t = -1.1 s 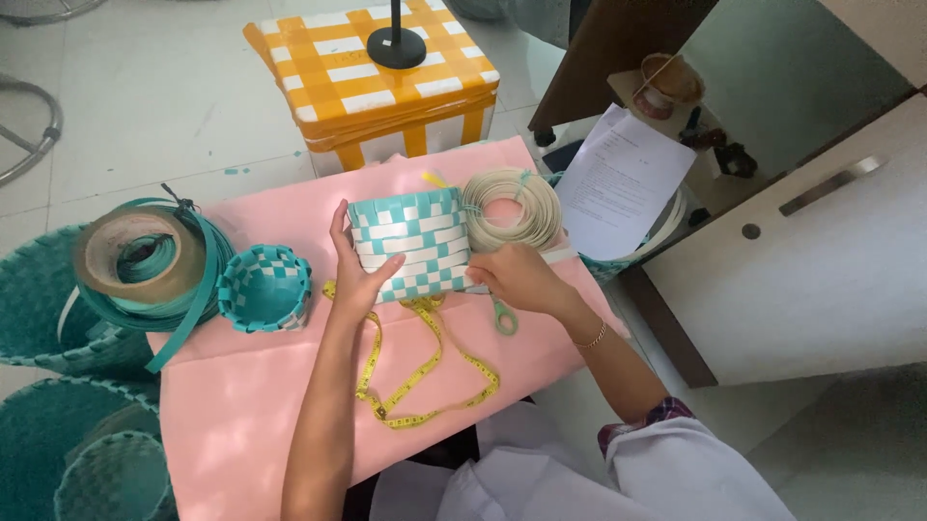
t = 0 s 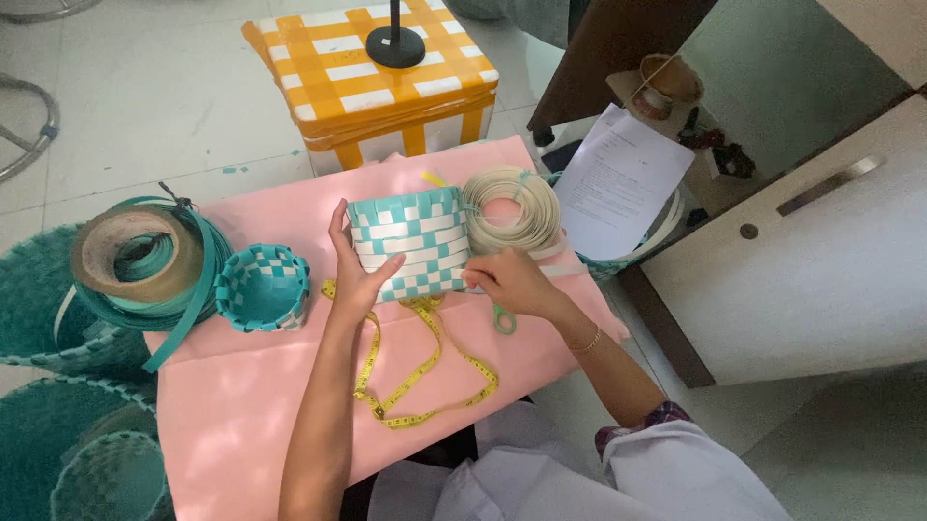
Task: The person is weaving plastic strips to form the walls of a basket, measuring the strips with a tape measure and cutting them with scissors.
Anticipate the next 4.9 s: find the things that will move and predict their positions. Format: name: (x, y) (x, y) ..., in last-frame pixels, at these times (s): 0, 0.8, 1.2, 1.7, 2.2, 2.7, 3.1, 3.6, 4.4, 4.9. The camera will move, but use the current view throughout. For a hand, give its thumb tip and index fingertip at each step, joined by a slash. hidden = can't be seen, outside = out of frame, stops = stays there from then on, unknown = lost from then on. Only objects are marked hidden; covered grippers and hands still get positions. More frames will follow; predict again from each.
loose white plastic strip: (550, 271) (534, 273) (539, 258) (538, 259) (531, 258) (522, 253) (505, 251) (514, 245) (500, 245) (501, 239)
right hand: (469, 272)/(476, 288) (471, 274)/(468, 279) (433, 267)/(424, 267) (424, 259)/(432, 278) (414, 259)/(433, 279) (394, 278)/(419, 282) (350, 325)/(360, 330) (442, 286)/(440, 291) (421, 280)/(430, 290) (421, 274)/(432, 293)

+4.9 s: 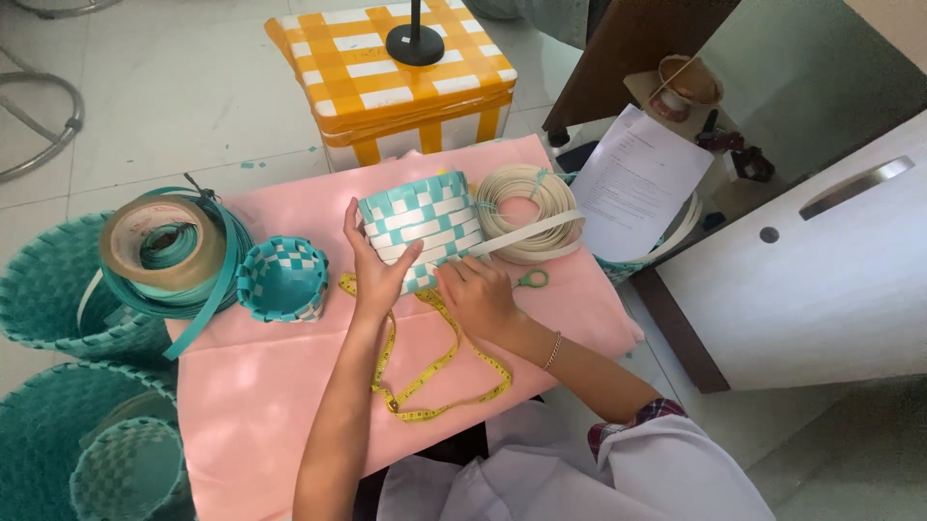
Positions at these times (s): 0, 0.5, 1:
right hand: (440, 267)/(451, 285) (440, 262)/(451, 280) (436, 265)/(435, 273)

